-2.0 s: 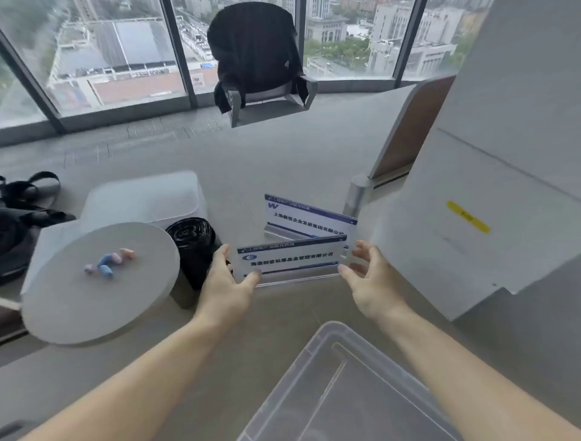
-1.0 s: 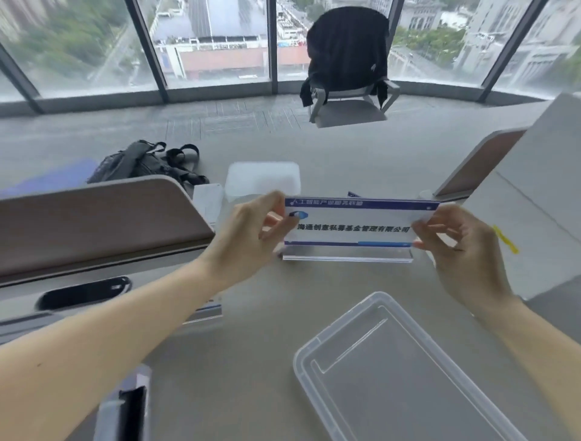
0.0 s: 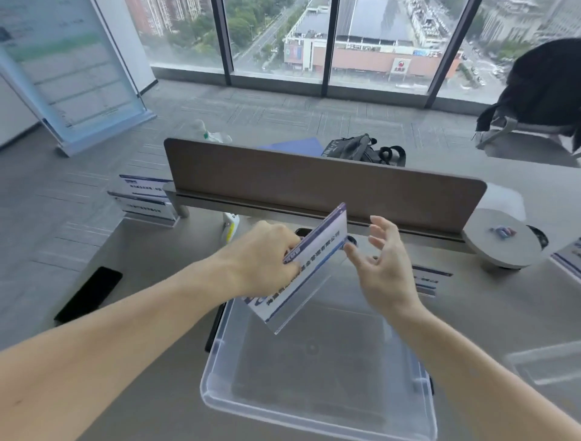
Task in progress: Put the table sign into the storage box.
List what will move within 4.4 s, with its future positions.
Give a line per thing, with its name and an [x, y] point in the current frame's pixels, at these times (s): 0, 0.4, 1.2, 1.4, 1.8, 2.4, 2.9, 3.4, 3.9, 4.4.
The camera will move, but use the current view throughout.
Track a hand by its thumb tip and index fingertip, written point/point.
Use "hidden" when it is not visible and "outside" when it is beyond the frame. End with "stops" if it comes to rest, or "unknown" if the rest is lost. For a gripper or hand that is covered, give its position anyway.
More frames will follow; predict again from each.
table sign with blue oval logo: [304, 268] [271, 326] [262, 299] [261, 293] [259, 288] hidden hidden hidden hidden hidden
table sign with purple W logo: [568, 259] [568, 259] [568, 259] [568, 259] [568, 259] [568, 259] [568, 259] [568, 259] outside outside
left hand: [297, 259]/[286, 272] [264, 312]/[253, 320] unknown
right hand: [346, 245]/[367, 222] [273, 331]/[272, 333] unknown

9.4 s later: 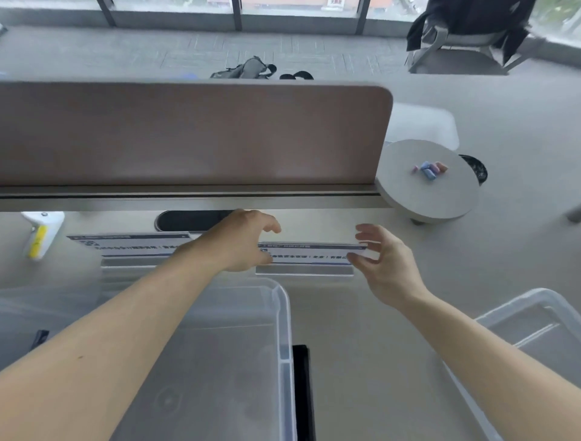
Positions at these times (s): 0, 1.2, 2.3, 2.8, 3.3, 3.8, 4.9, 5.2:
table sign with small logo and bracketed text: [309, 258] [197, 246] [135, 416] [152, 379] [139, 387] [140, 400] stops
table sign with square patterned logo: [132, 251] [132, 251] [132, 251] [132, 251] [132, 251] [132, 251] [132, 248] [98, 235]

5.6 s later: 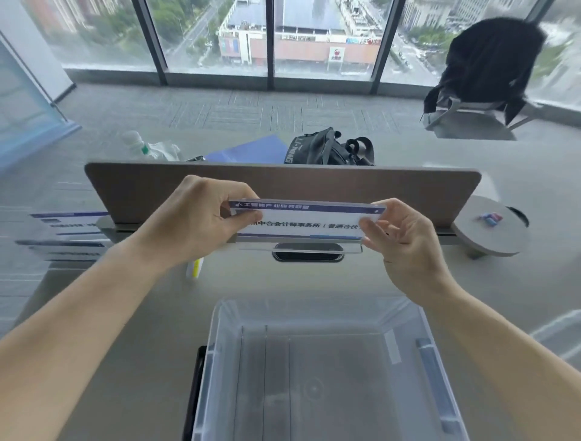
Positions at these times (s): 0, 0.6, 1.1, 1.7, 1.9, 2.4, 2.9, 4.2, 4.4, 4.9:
table sign with square patterned logo: [304, 225] [417, 324] [350, 401] [320, 384] [316, 385] [316, 393] [314, 422] stops
left hand: [261, 215]/[259, 217] [397, 289]/[370, 311] [342, 369]/[340, 396] [317, 396]/[315, 398] [314, 400]/[313, 398] [313, 398]/[312, 406] [309, 340]/[304, 333] outside [23, 257]/[24, 240] [23, 256]/[26, 262]
right hand: [358, 218]/[364, 222] [466, 259]/[472, 238] [346, 394]/[340, 395] [324, 397]/[321, 391] [315, 393]/[313, 387] [315, 394]/[318, 376] [325, 331]/[327, 310] [62, 253]/[93, 240] [94, 257]/[110, 247] [95, 250]/[98, 254]

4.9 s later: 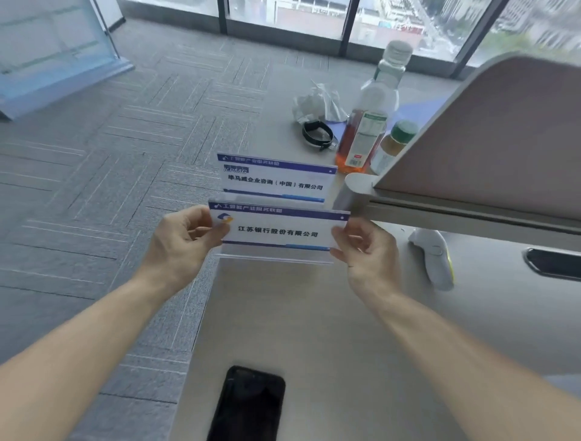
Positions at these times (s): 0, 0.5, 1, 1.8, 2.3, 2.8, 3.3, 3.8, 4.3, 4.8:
table sign with blue and yellow logo: [278, 231] [439, 45] hidden hidden hidden hidden hidden outside outside outside
left hand: [233, 221]/[231, 230] outside unknown
right hand: [333, 226]/[335, 233] outside unknown

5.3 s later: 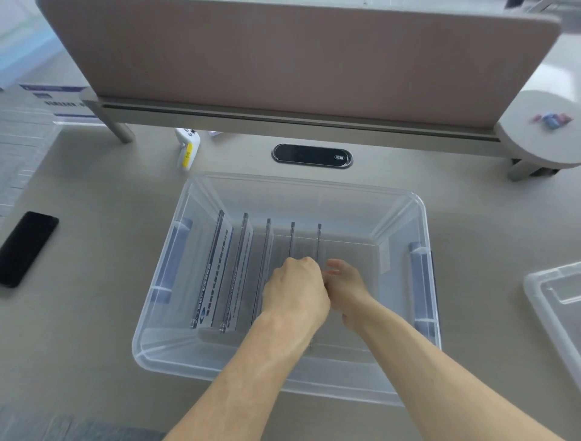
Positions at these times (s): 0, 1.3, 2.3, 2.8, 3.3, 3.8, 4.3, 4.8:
table sign with blue and yellow logo: [319, 253] hidden hidden hidden hidden [316, 292] stops
table sign with KPMG logo: [59, 104] [59, 104] [66, 103] [46, 103] outside outside outside [326, 217]
left hand: [314, 280]/[306, 281] outside [39, 95]/[22, 83] outside outside outside outside [333, 198]/[341, 199]
right hand: [321, 277]/[328, 260] outside [71, 95]/[86, 80] [73, 83]/[70, 86] outside outside outside [432, 174]/[431, 168]

